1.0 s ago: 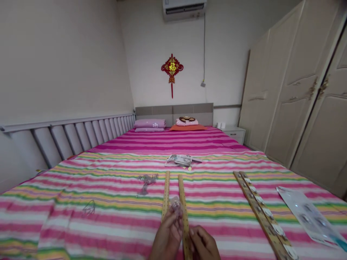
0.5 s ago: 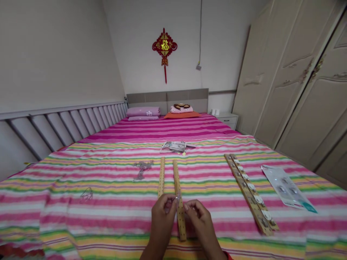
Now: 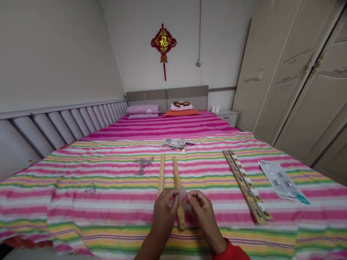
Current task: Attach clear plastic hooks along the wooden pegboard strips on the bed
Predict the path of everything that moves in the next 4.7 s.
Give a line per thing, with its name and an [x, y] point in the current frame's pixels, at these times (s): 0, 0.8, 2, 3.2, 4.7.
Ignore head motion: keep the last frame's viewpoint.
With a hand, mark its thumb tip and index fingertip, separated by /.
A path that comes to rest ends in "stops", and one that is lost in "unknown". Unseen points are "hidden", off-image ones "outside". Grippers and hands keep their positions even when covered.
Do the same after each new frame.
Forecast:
clear plastic adhesive hook: [181, 194] [188, 207] [183, 198] [182, 216] [183, 216]
left hand: [179, 195]/[183, 194] [188, 204]/[194, 204] [182, 197]/[180, 198] [177, 214]/[177, 213] [178, 202]/[178, 206]
right hand: [188, 194]/[188, 198] [190, 197]/[191, 203] [188, 198]/[187, 203] [184, 209]/[186, 212] [182, 214]/[183, 214]

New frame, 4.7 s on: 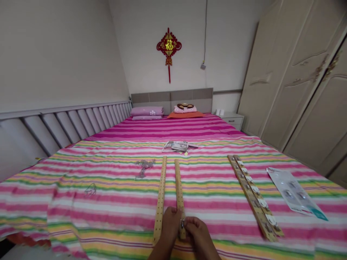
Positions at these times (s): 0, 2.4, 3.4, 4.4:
clear plastic adhesive hook: hidden [155, 180] [182, 199] [182, 195]
left hand: [179, 208]/[178, 212] [157, 183]/[155, 183] [185, 202]/[183, 207] [181, 192]/[180, 194]

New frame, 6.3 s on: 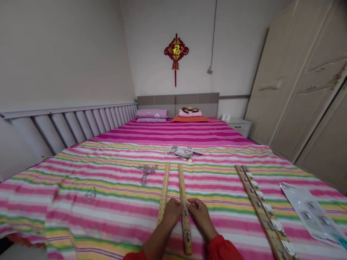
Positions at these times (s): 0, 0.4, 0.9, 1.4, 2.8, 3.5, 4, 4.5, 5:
clear plastic adhesive hook: [144, 180] [144, 180] [144, 180] [144, 180] [142, 183] [140, 184] [171, 191] [188, 195] [188, 196]
left hand: [182, 205]/[180, 206] [184, 203]/[180, 204] [183, 203]/[181, 204] [178, 195]/[177, 199] [140, 185]/[140, 185] [140, 181]/[138, 185] [170, 186]/[169, 188] [185, 198]/[188, 197] [183, 199]/[184, 197]
right hand: [187, 203]/[188, 202] [188, 210]/[189, 200] [187, 214]/[187, 200] [190, 208]/[190, 198] [191, 206]/[191, 199] [190, 206]/[190, 198] [191, 198]/[190, 199] [190, 190]/[190, 197] [191, 189]/[192, 194]

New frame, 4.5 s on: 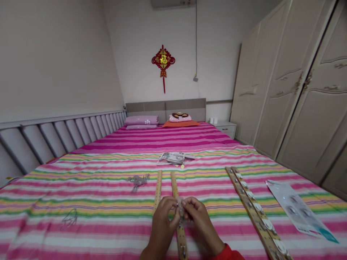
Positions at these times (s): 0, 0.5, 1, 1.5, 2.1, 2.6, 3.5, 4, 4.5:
left hand: [179, 209]/[181, 208] [176, 211]/[178, 209] [179, 199]/[178, 200] [175, 203]/[175, 202] [175, 203]/[173, 204] [175, 207]/[173, 204] [176, 206]/[178, 198] [178, 205]/[179, 199] [179, 206]/[180, 198]
right hand: [182, 201]/[184, 208] [184, 199]/[185, 204] [184, 194]/[186, 199] [180, 196]/[184, 201] [179, 198]/[182, 201] [178, 199]/[181, 200] [179, 197]/[183, 200] stops

